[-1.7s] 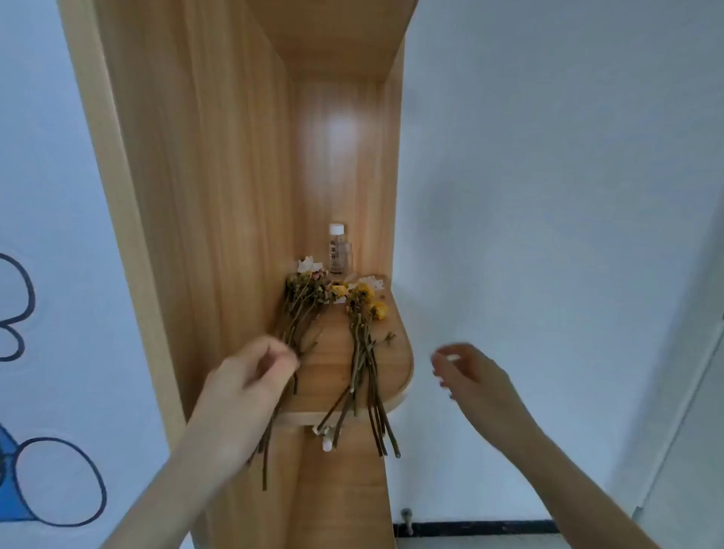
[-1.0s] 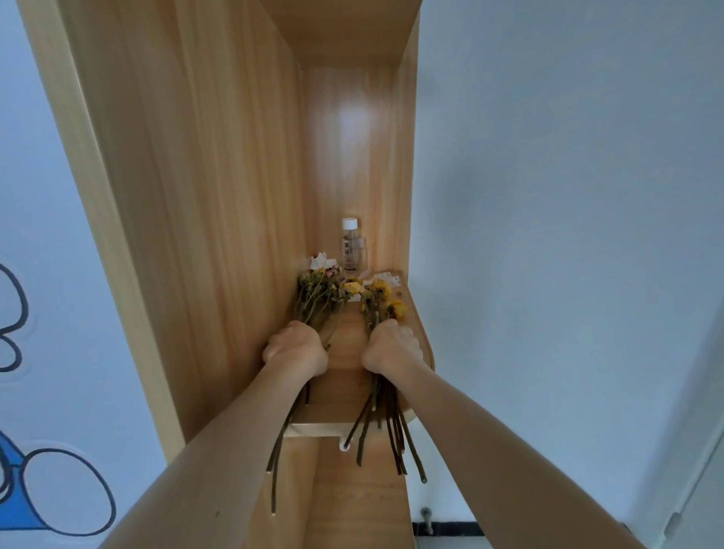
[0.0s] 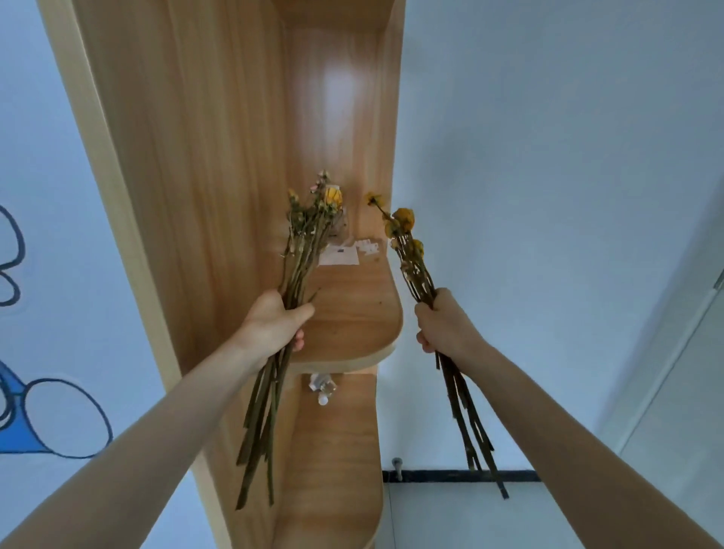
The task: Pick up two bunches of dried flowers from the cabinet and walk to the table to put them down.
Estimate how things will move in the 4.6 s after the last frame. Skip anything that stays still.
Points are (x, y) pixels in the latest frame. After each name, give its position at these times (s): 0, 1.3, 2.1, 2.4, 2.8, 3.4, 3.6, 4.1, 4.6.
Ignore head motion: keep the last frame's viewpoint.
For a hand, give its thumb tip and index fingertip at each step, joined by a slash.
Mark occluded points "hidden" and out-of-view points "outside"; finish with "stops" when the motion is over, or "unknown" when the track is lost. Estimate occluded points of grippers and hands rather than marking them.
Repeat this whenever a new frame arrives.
mixed-color dried flower bunch: (287, 311) outside outside hidden hidden hidden hidden hidden hidden
yellow dried flower bunch: (437, 323) outside hidden hidden hidden hidden hidden hidden hidden
left hand: (310, 306)/(303, 307) outside outside unknown
right hand: (418, 306)/(418, 305) outside unknown

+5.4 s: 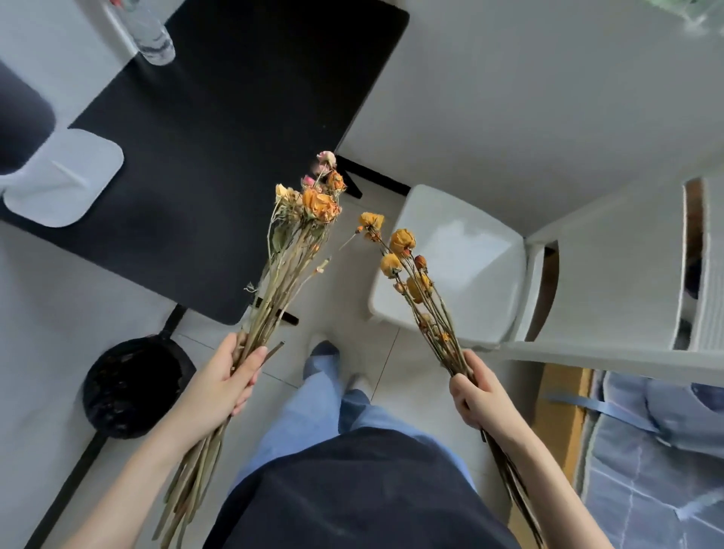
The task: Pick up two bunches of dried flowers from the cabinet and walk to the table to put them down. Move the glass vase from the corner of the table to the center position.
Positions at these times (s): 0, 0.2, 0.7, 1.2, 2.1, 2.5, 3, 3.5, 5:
mixed-color dried flower bunch: (260, 334) (258, 279) (232, 194) (249, 87) (271, 57) (277, 68) (279, 59) (279, 59) hidden
yellow dried flower bunch: (458, 364) (445, 312) (396, 185) (317, 58) (288, 48) (296, 58) (298, 52) (298, 52) hidden
left hand: (265, 349)/(260, 361) (265, 284)/(258, 298) (239, 182)/(237, 198) (249, 57)/(253, 69) (282, 39)/(285, 46) (283, 38)/(276, 70) (265, 79)/(274, 71) (256, 7)/(243, 4) outside
right hand: (459, 383)/(448, 375) (444, 327)/(441, 321) (391, 194)/(386, 190) (301, 48)/(295, 44) (285, 41)/(277, 40) (287, 47)/(283, 38) (298, 27)/(288, 25) outside outside

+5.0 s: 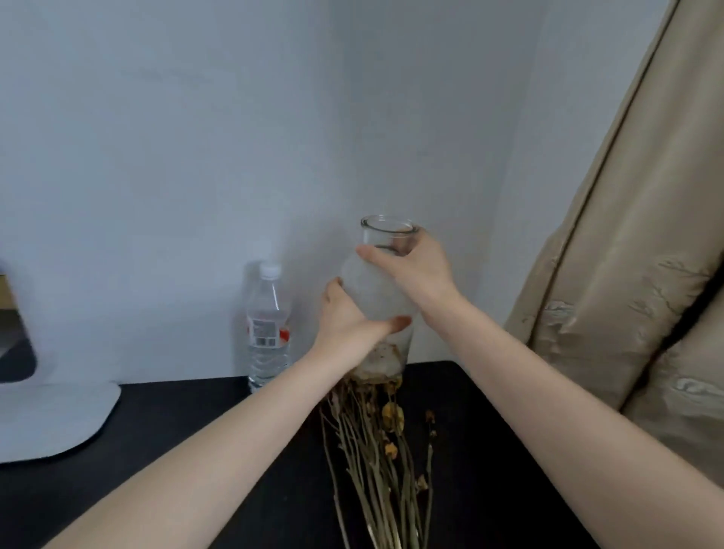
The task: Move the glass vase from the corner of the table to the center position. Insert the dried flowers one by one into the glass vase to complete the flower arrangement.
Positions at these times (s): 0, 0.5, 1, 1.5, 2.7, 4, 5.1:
clear glass vase: (379, 303) (155, 461) (118, 510) stops
large orange dried rose: hidden hidden hidden hidden (372, 487) (354, 467) (316, 356)
small yellow dried rose: hidden hidden hidden hidden hidden (409, 477) (416, 339)
left hand: (412, 315)/(351, 274) (205, 486)/(131, 414) (170, 548)/(100, 449) (171, 541)/(112, 446) (338, 486)/(344, 481) (355, 432)/(359, 446) (316, 317)/(324, 325)
right hand: (357, 248)/(375, 235) (82, 394)/(160, 346) (34, 448)/(129, 386) (54, 451)/(131, 397) (395, 436)/(398, 435) (389, 460)/(396, 479) (418, 323)/(401, 329)

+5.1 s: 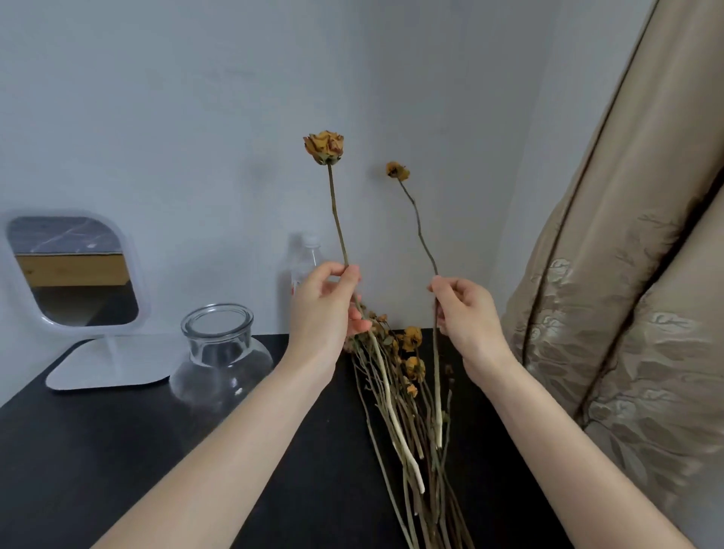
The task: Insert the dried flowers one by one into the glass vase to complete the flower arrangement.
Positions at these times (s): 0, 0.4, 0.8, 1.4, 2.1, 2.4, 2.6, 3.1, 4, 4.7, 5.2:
large orange dried rose: (355, 297) (140, 115) (76, 91) (128, 104) (190, 246) (193, 275) (197, 291) (202, 288) (194, 306) stops
small yellow dried rose: (436, 289) (338, 140) (274, 101) (267, 114) (252, 234) (242, 263) (231, 278) (213, 284) (195, 292) stops
left hand: (355, 266)/(361, 274) (140, 70)/(156, 95) (72, 62)/(95, 84) (128, 92)/(149, 110) (195, 236)/(206, 242) (204, 264)/(213, 269) (210, 284)/(213, 280) (209, 282)/(216, 282) (174, 323)/(167, 327) (398, 393)/(376, 388) (386, 401)/(382, 414)
right hand: (437, 275)/(423, 281) (336, 148)/(328, 164) (266, 120)/(259, 140) (263, 134)/(259, 153) (237, 257)/(238, 270) (227, 286)/(234, 297) (226, 302)/(220, 303) (210, 292)/(220, 293) (259, 303)/(267, 306) (421, 391)/(429, 386) (389, 398)/(400, 404)

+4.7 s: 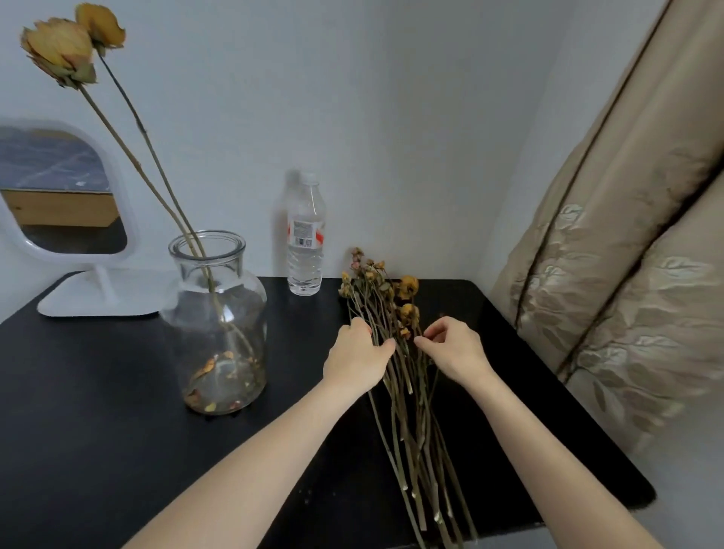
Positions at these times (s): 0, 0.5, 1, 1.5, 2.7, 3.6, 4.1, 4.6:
dried stem with pink buds: hidden (373, 345) (368, 346) (367, 335) (351, 339) (358, 336) (341, 301) (235, 169)
short sprig with orange buds: hidden hidden (403, 333) (410, 321) (399, 336) (416, 311) (399, 277) (333, 154)
left hand: (391, 334)/(369, 329) (379, 342)/(374, 354) (373, 343)/(368, 360) (368, 323)/(365, 338) (347, 314)/(358, 324) (356, 312)/(367, 324) (338, 280)/(348, 288) (222, 135)/(239, 142)
right hand: (414, 333)/(423, 330) (382, 339)/(393, 346) (395, 322)/(393, 339) (406, 307)/(399, 322) (391, 342)/(401, 338) (413, 307)/(406, 319) (404, 277)/(391, 288) (323, 162)/(313, 173)

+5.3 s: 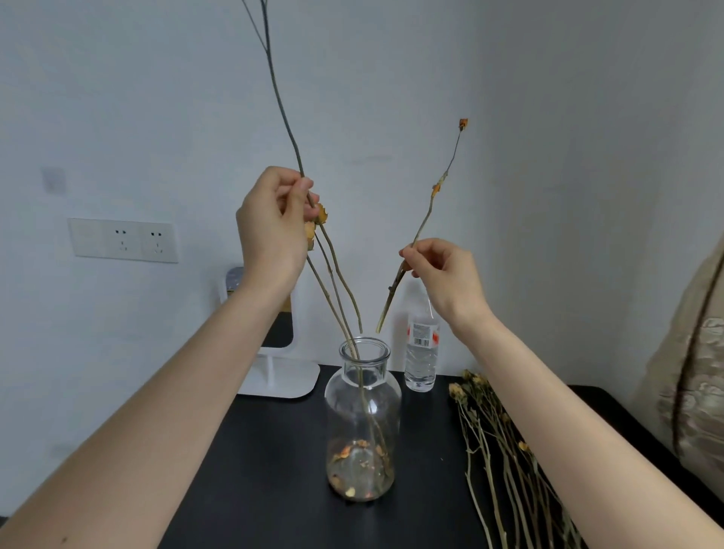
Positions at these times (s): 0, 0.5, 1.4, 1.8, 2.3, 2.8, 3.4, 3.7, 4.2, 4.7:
dried stem with pink buds: (303, 175) (316, 200) (355, 319) (351, 331) (356, 329) (364, 325) stops
short sprig with orange buds: (421, 229) (399, 244) (376, 300) (366, 321) (369, 350) stops
thick dried stem with pale buds: hidden hidden hidden hidden hidden (504, 535) (504, 535) (505, 516) (495, 509) (494, 496)
thin dried stem with small buds: hidden hidden hidden hidden hidden hidden (525, 520) (525, 496) (519, 492) (541, 468)
left hand: (297, 178)/(306, 183) (314, 200)/(322, 205) (356, 323)/(355, 323) (358, 339)/(352, 338) (356, 335)/(354, 334) (447, 439)/(447, 450) (492, 467)/(474, 463) (499, 484)/(487, 501) (490, 476)/(479, 498) (489, 448)/(490, 464)
right hand: (405, 248)/(400, 259) (387, 266)/(382, 275) (363, 330)/(366, 339) (356, 344)/(359, 349) (359, 337)/(362, 345) (450, 382)/(448, 382) (564, 477)/(573, 484) (520, 475)/(535, 484) (505, 486)/(521, 490) (525, 455)/(529, 471)

